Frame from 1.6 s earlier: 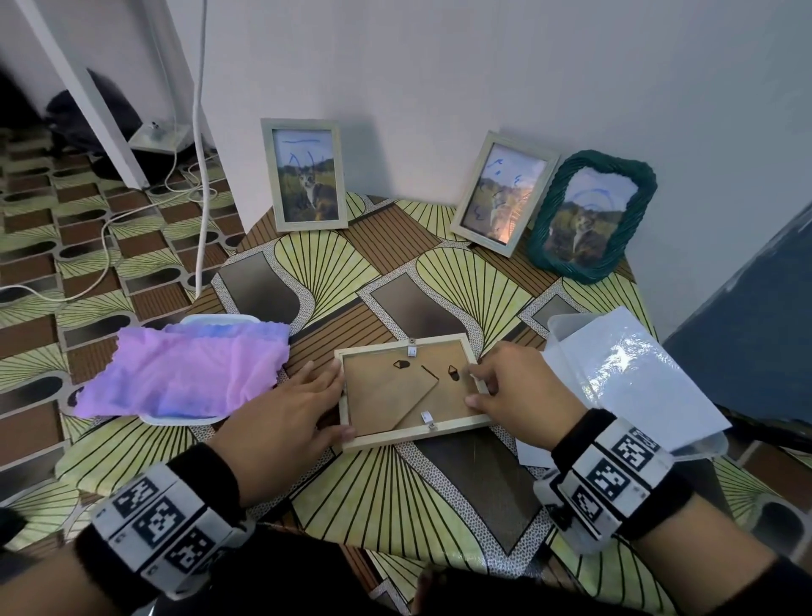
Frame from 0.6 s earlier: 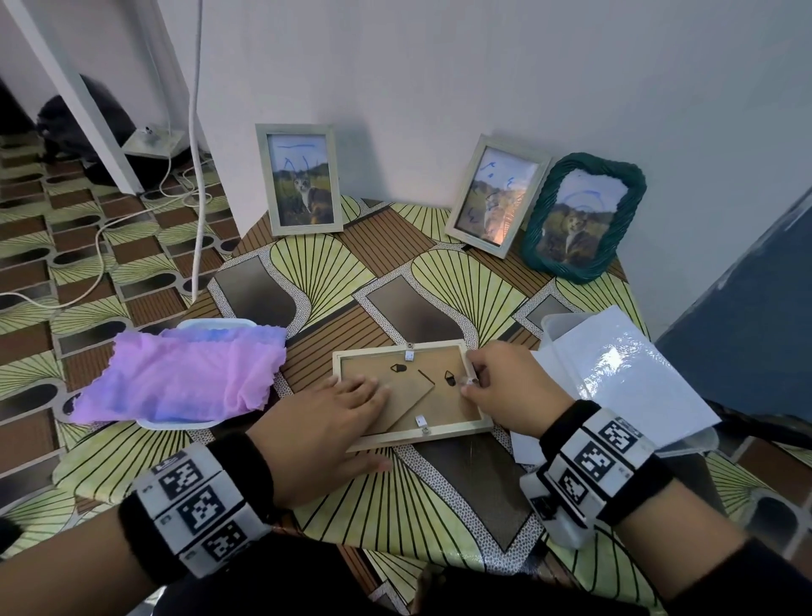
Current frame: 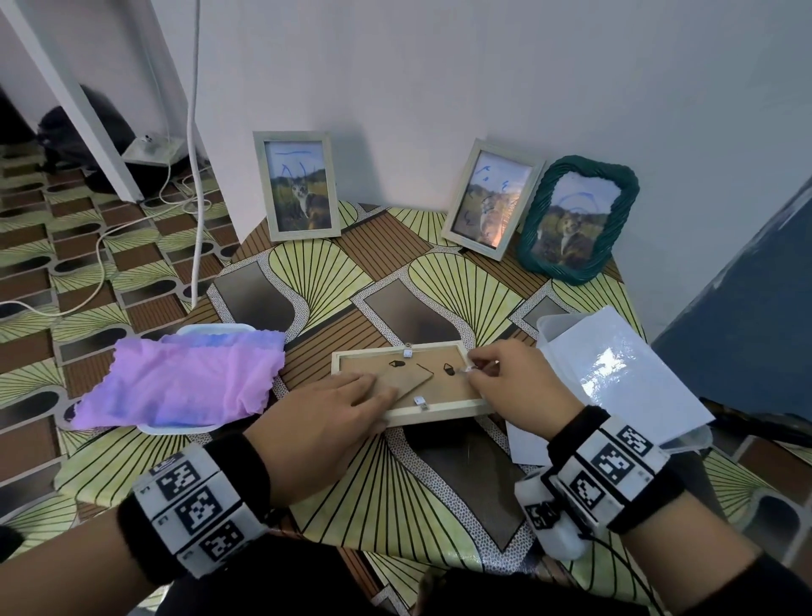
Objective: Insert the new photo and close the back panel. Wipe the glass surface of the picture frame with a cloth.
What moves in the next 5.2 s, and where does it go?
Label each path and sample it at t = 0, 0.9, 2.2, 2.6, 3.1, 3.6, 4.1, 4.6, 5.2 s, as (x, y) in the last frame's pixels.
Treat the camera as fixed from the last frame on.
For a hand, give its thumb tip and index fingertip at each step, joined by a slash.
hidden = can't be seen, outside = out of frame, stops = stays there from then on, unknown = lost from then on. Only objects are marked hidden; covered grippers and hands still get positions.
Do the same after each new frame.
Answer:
light wooden picture frame with coffee collage photo: (409, 385) (389, 401) (371, 382) (372, 383) (371, 383) (371, 383) (371, 382) (372, 382) (385, 382)
pink and purple cloth: (184, 378) (184, 378) (177, 361) (180, 375) (177, 377) (209, 368) (213, 373) (224, 358) (359, 352)
left hand: (378, 424)/(399, 387) (333, 399)/(345, 378) (166, 370)/(201, 334) (170, 393)/(182, 399) (172, 405)/(109, 381) (205, 411)/(221, 368) (225, 433)/(243, 370) (219, 358)/(248, 357) (396, 398)/(401, 348)
right hand: (464, 363)/(470, 379) (419, 374)/(420, 345) (390, 396)/(407, 342) (389, 395)/(407, 343) (387, 396)/(407, 343) (387, 396)/(407, 342) (388, 400)/(408, 343) (391, 401)/(408, 349) (426, 355)/(416, 349)

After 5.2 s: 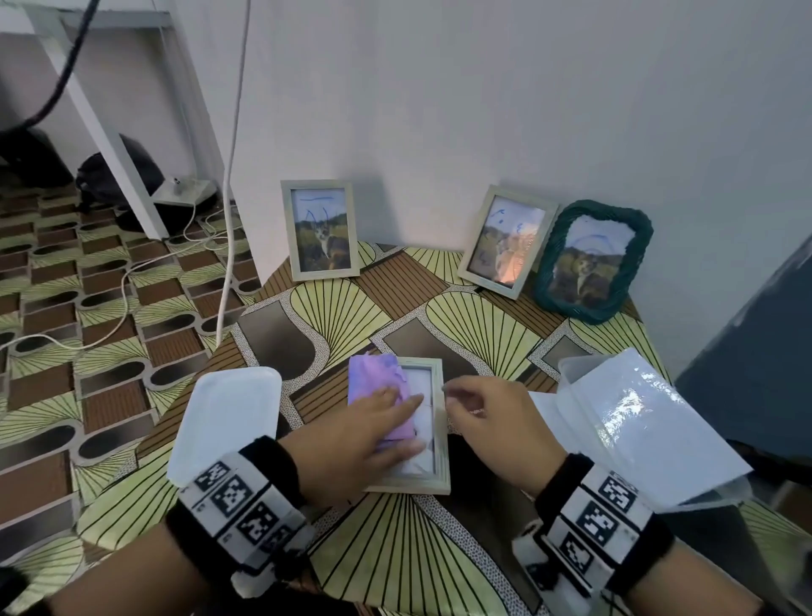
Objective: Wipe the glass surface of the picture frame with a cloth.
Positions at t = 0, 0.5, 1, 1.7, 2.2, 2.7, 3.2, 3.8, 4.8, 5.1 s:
light wooden picture frame with coffee collage photo: (406, 425) (390, 429) (394, 428) (414, 471) (421, 471) stops
pink and purple cloth: (381, 394) (374, 409) (366, 383) (394, 441) (395, 434) (393, 457) (437, 494) (397, 431) (435, 452) (413, 429)
left hand: (419, 443)/(422, 391) (354, 436)/(358, 366) (363, 478)/(356, 381) (384, 538)/(386, 413) (384, 535)/(387, 401) (387, 527)/(386, 397) (388, 535)/(386, 397) (392, 523)/(388, 402) (386, 493)/(386, 403) (387, 490)/(385, 402)
right hand: (447, 398)/(437, 391) (354, 400)/(374, 392) (376, 446)/(357, 374) (411, 490)/(379, 433) (427, 480)/(388, 421) (434, 491)/(377, 455) (463, 510)/(418, 494) (431, 465)/(383, 417) (462, 467)/(427, 443) (445, 445)/(405, 409)

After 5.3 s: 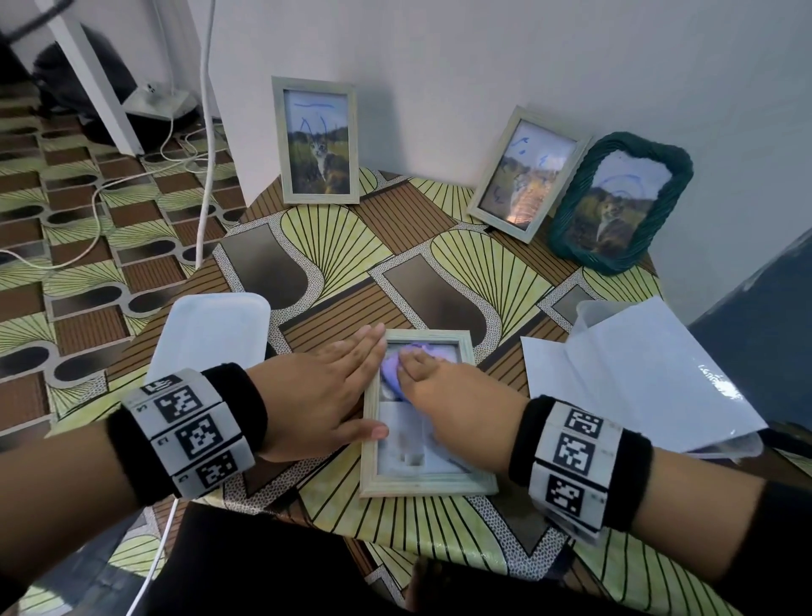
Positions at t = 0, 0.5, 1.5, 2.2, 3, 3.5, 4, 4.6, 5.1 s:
light wooden picture frame with coffee collage photo: (426, 410) (424, 412) (426, 412) (429, 414) (442, 415) (446, 424) (422, 419) (422, 419) (419, 397)
pink and purple cloth: (398, 370) (440, 434) (409, 396) (406, 373) (449, 386) (444, 384) (220, 331) (225, 337) (225, 337)
left hand: (387, 426)/(388, 337) (385, 431)/(388, 336) (386, 432)/(391, 336) (388, 431)/(391, 336) (487, 418)/(474, 360) (446, 385)/(431, 393) (192, 334)/(234, 306) (320, 402)/(347, 342) (374, 406)/(387, 381)
right hand: (424, 405)/(390, 352) (475, 461)/(432, 458) (420, 422)/(392, 421) (439, 400)/(407, 378) (523, 354)/(480, 365) (537, 359)/(476, 373) (512, 356)/(476, 364) (487, 370)/(475, 372) (453, 392)/(446, 401)

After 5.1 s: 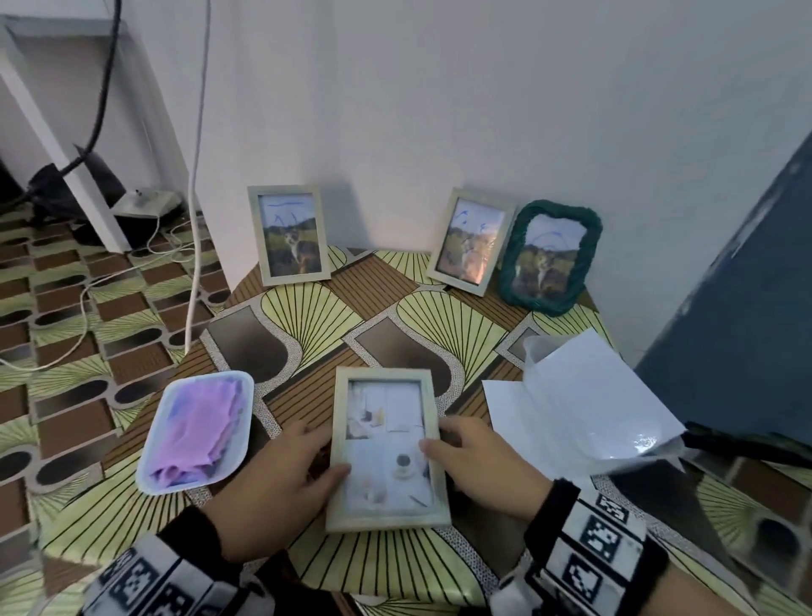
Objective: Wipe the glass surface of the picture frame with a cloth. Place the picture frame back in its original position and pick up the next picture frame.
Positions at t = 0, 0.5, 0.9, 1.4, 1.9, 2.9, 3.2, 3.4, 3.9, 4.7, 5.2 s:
light wooden picture frame with coffee collage photo: (387, 446) (413, 351) (403, 304) (396, 191) (389, 215) (384, 233) stops
light wooden picture frame with cat photo: (289, 235) (289, 235) (289, 235) (289, 235) (289, 235) (289, 235) (289, 235) (291, 235) (292, 217) (382, 360) (387, 425)
left hand: (350, 460)/(360, 436) (346, 356)/(351, 307) (352, 324)/(354, 263) (363, 187)/(344, 147) (369, 212)/(352, 184) (319, 178)/(320, 170) (250, 205)/(242, 182) (255, 225)/(235, 209) (255, 230)/(249, 205) (326, 392)/(326, 335) (341, 452)/(348, 412)
right hand: (420, 438)/(415, 448) (471, 324)/(471, 333) (454, 291)/(448, 290) (439, 177)/(432, 165) (419, 206)/(416, 190) (400, 184)/(412, 172) (330, 210)/(336, 193) (311, 220)/(325, 211) (322, 212)/(317, 203) (441, 332)/(425, 334) (431, 403)/(428, 402)

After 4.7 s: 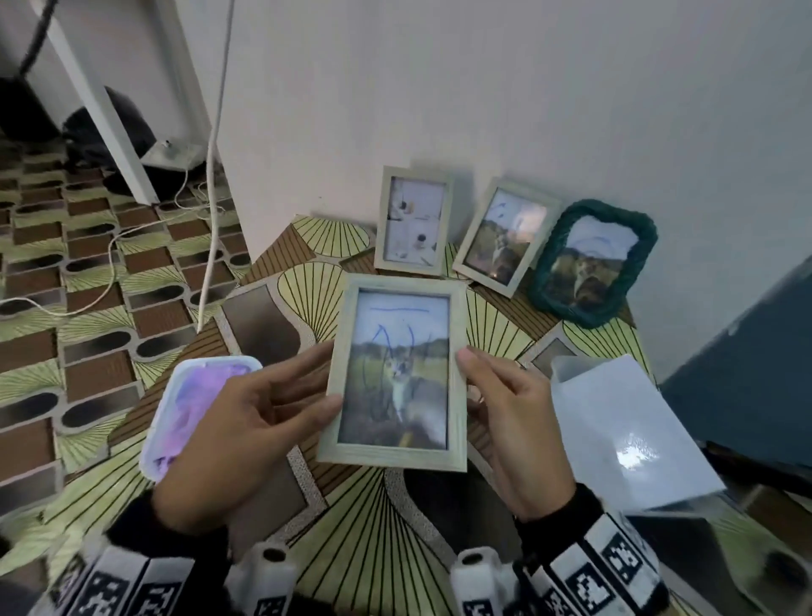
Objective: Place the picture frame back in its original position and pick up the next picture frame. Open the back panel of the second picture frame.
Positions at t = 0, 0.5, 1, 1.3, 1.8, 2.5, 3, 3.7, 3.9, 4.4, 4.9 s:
light wooden picture frame with cat photo: (397, 371) (396, 436) (426, 425) (400, 425) (383, 453) (385, 455) (383, 456) stops
brown back panel with stand: hidden hidden hidden (414, 433) (383, 454) (385, 455) (384, 456) (384, 456) (384, 458) (377, 458) (380, 463)
left hand: (334, 410)/(339, 345) (345, 467)/(356, 423) (401, 409)/(429, 417) (387, 408)/(398, 369) (338, 449)/(360, 413) (357, 438)/(353, 370) (356, 427)/(358, 370) (350, 418)/(358, 376) (355, 439)/(359, 383) (312, 552)/(333, 460) (336, 462)/(334, 411)
right hand: (464, 353)/(446, 351) (445, 419)/(441, 419) (461, 393)/(445, 391) (425, 440)/(404, 410) (394, 494)/(379, 452) (408, 450)/(422, 414) (409, 440)/(434, 424) (428, 418)/(444, 425) (420, 392)/(425, 394) (427, 424)/(419, 394) (438, 437)/(461, 441)

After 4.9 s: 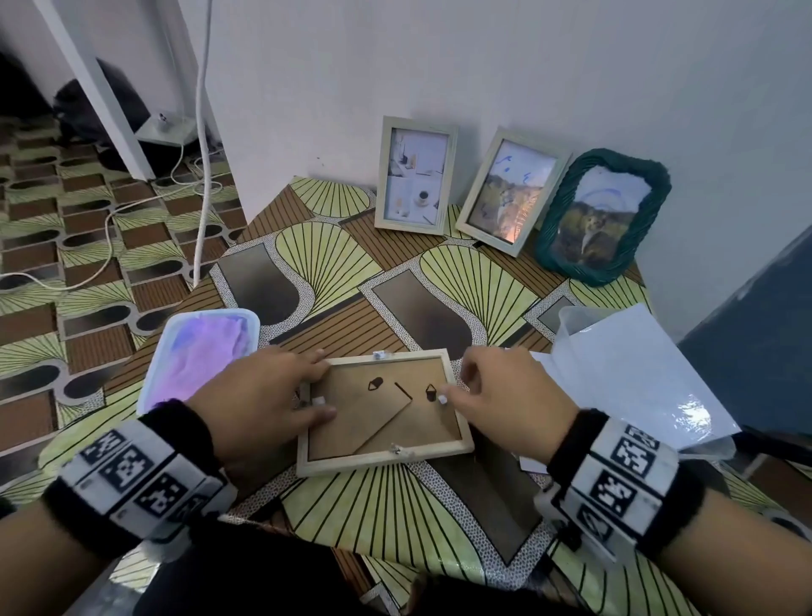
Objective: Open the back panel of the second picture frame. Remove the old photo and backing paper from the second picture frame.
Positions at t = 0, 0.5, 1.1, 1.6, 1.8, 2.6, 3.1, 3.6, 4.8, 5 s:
light wooden picture frame with cat photo: (382, 410) (377, 402) (377, 403) (377, 405) (378, 405) (415, 424) (416, 426) (417, 426) (412, 420) (412, 420)
brown back panel with stand: (382, 410) (377, 402) (377, 403) (377, 405) (378, 405) (415, 424) (417, 429) (419, 423) (292, 419) (292, 417)
left hand: (337, 409)/(334, 361) (330, 385)/(329, 355) (313, 368)/(330, 357) (317, 368)/(329, 359) (317, 369)/(328, 361) (360, 490)/(353, 479) (415, 445)/(444, 395) (411, 419)/(443, 393) (280, 411)/(333, 389) (284, 409)/(343, 381)
right hand: (441, 383)/(465, 388) (422, 380)/(453, 368) (435, 388)/(444, 372) (440, 408)/(447, 376) (436, 394)/(450, 374) (458, 438)/(452, 391) (459, 469)/(453, 382) (469, 464)/(451, 379) (463, 467)/(447, 378) (456, 455)/(444, 383)

